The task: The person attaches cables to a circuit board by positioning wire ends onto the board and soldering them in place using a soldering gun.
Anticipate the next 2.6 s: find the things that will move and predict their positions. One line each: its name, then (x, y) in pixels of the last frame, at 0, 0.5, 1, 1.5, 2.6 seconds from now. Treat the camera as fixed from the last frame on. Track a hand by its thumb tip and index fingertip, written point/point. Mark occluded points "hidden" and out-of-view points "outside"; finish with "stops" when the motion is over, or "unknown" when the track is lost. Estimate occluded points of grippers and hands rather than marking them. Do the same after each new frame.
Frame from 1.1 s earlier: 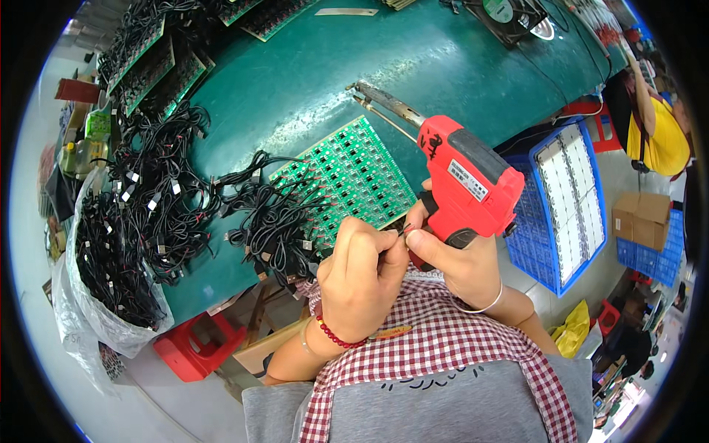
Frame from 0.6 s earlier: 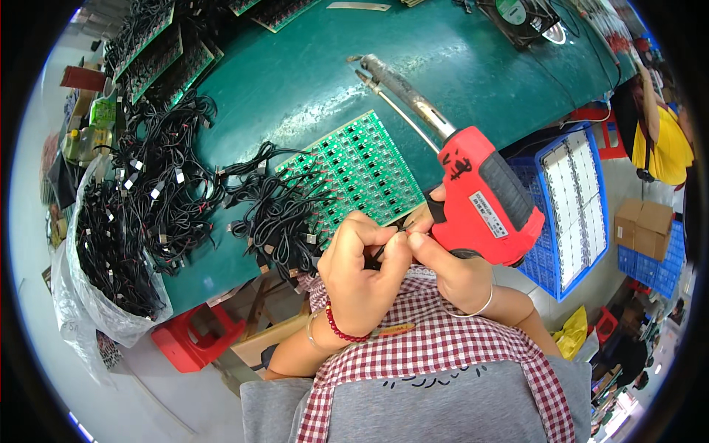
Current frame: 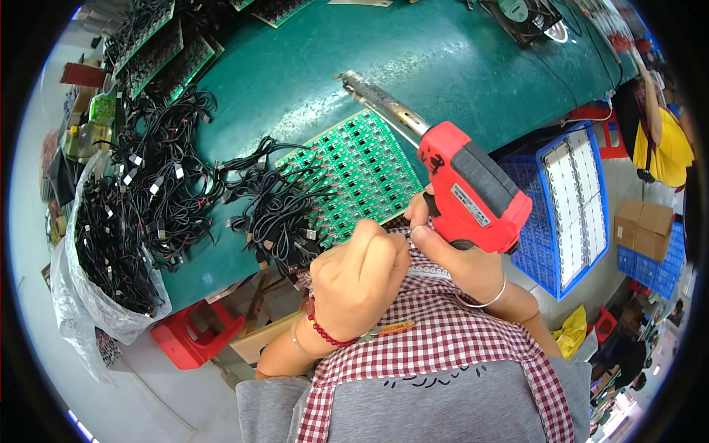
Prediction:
red soldering gun: (465, 186) (504, 183) (491, 236) (480, 248) (475, 244)
black USB cable: (304, 278) (261, 252) (272, 253) stops
left hand: (393, 240)/(389, 246) (348, 232)/(350, 229) (334, 210)/(331, 208) (342, 211)/(335, 203) (341, 206)/(335, 195)
right hand: (414, 234)/(417, 215) (462, 219)/(465, 180) (472, 268)/(468, 257) (463, 277)/(466, 273) (456, 275)/(457, 262)

